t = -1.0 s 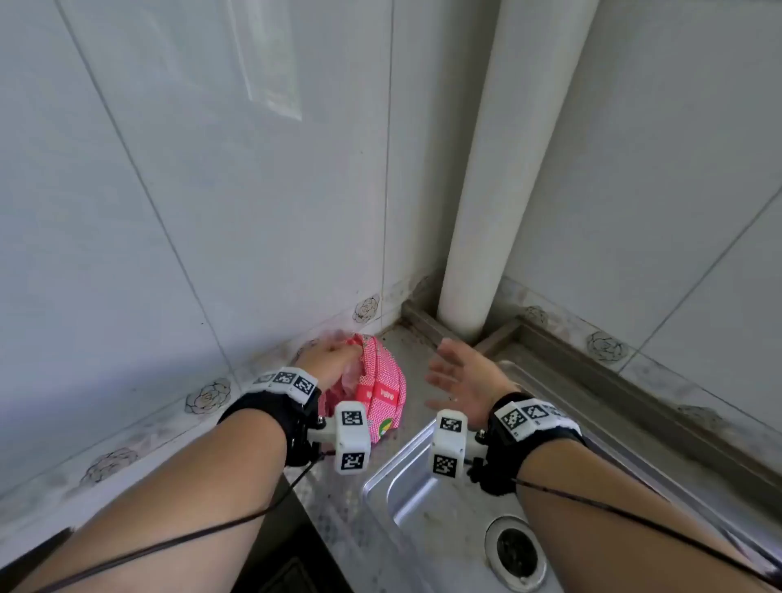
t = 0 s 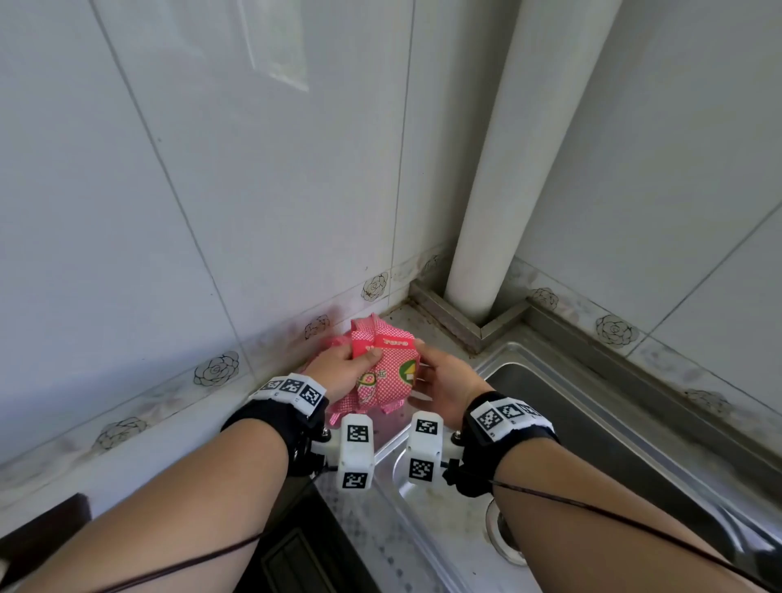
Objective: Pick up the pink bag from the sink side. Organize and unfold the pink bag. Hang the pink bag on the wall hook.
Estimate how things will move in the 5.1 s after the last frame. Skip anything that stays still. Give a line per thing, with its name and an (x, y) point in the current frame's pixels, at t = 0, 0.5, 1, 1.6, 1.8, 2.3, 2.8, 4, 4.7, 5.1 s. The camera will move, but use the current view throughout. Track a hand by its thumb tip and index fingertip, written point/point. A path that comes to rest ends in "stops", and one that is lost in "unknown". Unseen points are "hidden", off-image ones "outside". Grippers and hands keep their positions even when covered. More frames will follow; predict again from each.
pink checkered bag: (379, 369) (401, 478) (430, 471) outside (460, 577) outside outside outside (167, 544) (146, 291)
left hand: (383, 347)/(382, 357) (436, 330)/(408, 352) (507, 304)/(480, 245) unknown
right hand: (411, 341)/(398, 360) (454, 314)/(415, 351) (546, 261)/(480, 314) (514, 233)/(485, 179) (487, 264)/(457, 157) (266, 584)/(223, 423) (471, 40)/(363, 64) unknown

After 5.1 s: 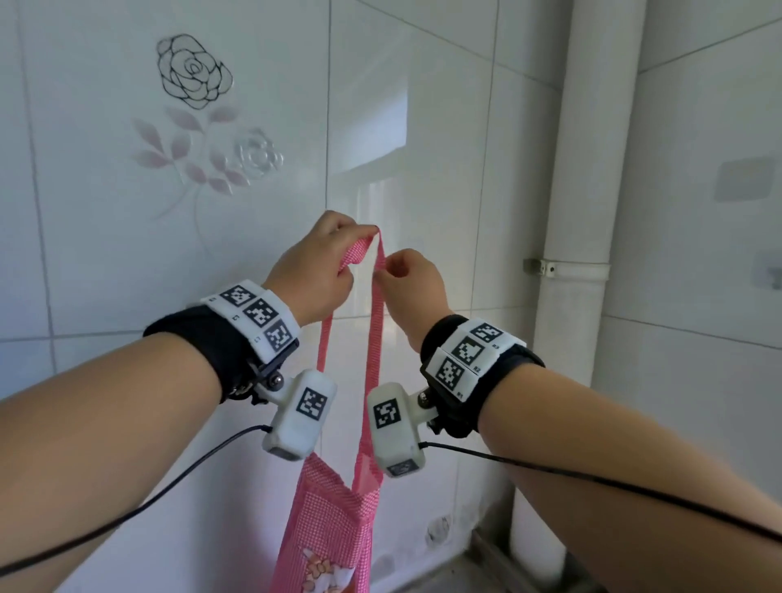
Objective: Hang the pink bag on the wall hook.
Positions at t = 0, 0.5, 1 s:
pink checkered bag: (332, 520) (369, 439) (381, 440)
left hand: (341, 267)/(372, 227) (378, 262)/(406, 249) (385, 287)/(411, 273)
right hand: (380, 268)/(379, 268) (433, 260)/(433, 260) (418, 282)/(420, 290)

